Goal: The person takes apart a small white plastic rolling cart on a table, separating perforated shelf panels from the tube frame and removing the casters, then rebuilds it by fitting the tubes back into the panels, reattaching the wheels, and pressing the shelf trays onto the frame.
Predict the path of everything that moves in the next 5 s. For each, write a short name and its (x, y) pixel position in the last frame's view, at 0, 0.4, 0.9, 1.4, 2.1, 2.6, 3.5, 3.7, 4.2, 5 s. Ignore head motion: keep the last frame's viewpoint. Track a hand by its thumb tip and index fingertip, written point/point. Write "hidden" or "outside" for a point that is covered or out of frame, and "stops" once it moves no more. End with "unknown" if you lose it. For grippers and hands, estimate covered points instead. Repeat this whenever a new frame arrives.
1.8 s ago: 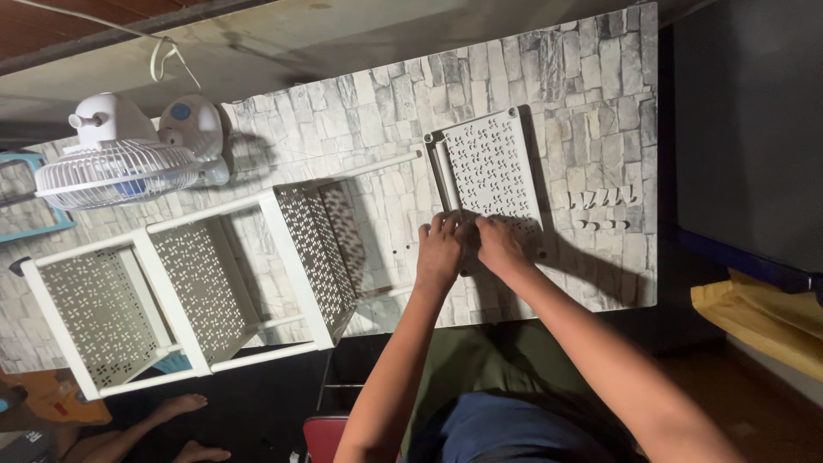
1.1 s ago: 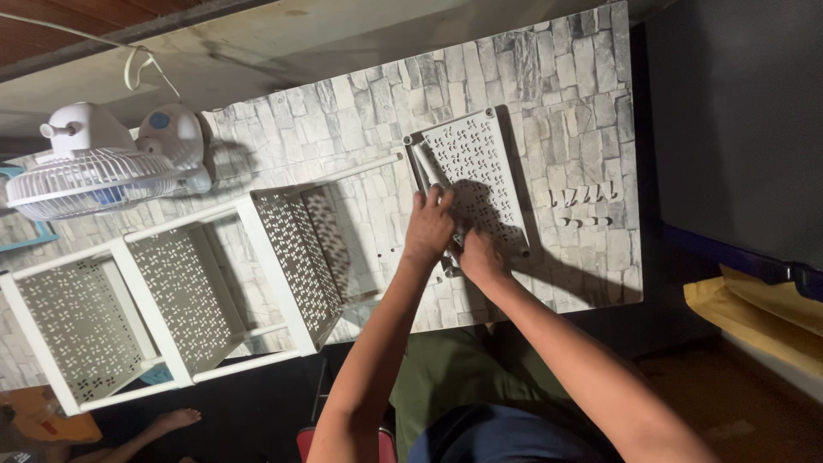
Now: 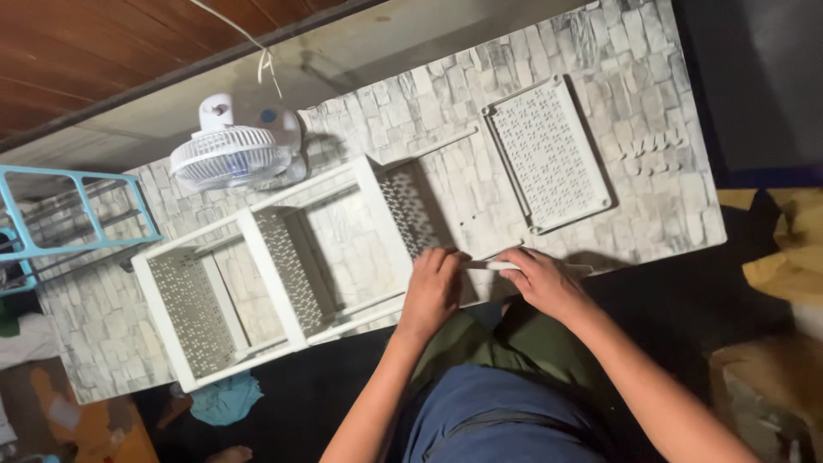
white plastic tube: (521, 266) (505, 311) (495, 299) (486, 297) (487, 302) stops
white plastic tube: (511, 171) (511, 171) (511, 171) (511, 171) (511, 171) (511, 171) (506, 167) (507, 166) (508, 165) (487, 184)
left hand: (455, 275)/(464, 255) (402, 308)/(393, 279) (416, 303)/(404, 301) (412, 326)/(397, 319) (410, 328)/(396, 323) (410, 327)/(399, 321) (504, 201)/(515, 184) (512, 188)/(518, 167) (518, 185)/(519, 171) (421, 204)/(426, 167)
right hand: (503, 269)/(501, 257) (472, 307)/(465, 290) (463, 299)/(455, 285) (449, 320)/(439, 303) (443, 319)/(438, 311) (438, 314)/(436, 307) (527, 199)/(530, 182) (511, 200)/(524, 179) (522, 209)/(528, 195) (462, 185)/(453, 175)

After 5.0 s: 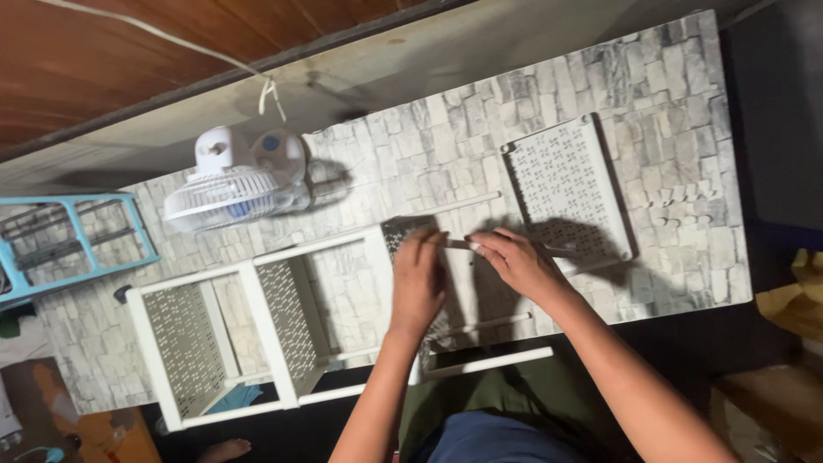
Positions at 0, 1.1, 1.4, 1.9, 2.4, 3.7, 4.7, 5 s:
white plastic tube: (504, 250) (459, 213) (458, 215) (460, 214) (463, 209) (497, 216) stops
white cart frame with shelves: (280, 327) (288, 325) (286, 324) (282, 320) (285, 322) (363, 321) stops
small white plastic cap: (703, 220) (703, 220) (703, 220) (703, 220) (703, 220) (703, 220) (736, 244) (673, 272)
left hand: (433, 270)/(440, 235) (367, 242)/(364, 238) (369, 244)/(364, 238) (367, 241)/(366, 236) (371, 240)/(371, 227) (684, 292)/(687, 270) (729, 280)/(724, 246) (689, 292)/(683, 263)
right hand: (477, 249)/(469, 236) (424, 233)/(414, 218) (423, 232)/(412, 220) (413, 224)/(415, 230) (416, 226)/(408, 210) (751, 277)/(753, 264) (739, 247)/(738, 241) (676, 273)/(674, 268)

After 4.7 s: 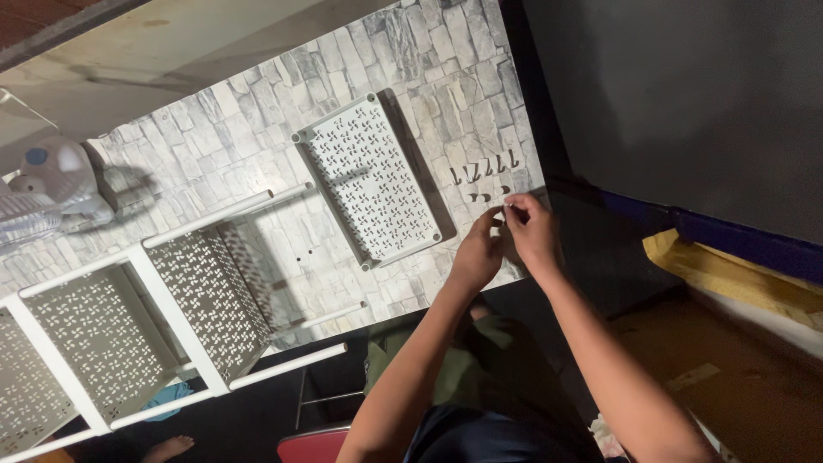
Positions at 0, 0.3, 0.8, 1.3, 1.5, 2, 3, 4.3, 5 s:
small white plastic cap: (509, 206) (458, 239) (442, 237) (442, 234) (441, 231) (443, 231) (435, 232) stops
small white plastic cap: (499, 192) (499, 192) (499, 192) (499, 192) (499, 192) (499, 192) (499, 192) (389, 265) (359, 265)
left hand: (500, 243)/(496, 209) (456, 261)/(452, 233) (441, 265)/(438, 238) (439, 265)/(440, 231) (438, 263)/(439, 230) (436, 269)/(437, 231) (433, 255)/(429, 221) (379, 299)/(367, 269) (359, 286)/(362, 271)
right hand: (507, 209)/(508, 203) (460, 240)/(459, 235) (446, 239)/(447, 236) (448, 236)/(449, 235) (447, 234)/(449, 234) (448, 233)/(454, 232) (468, 226)/(474, 221) (405, 270)/(406, 265) (378, 269)/(379, 265)

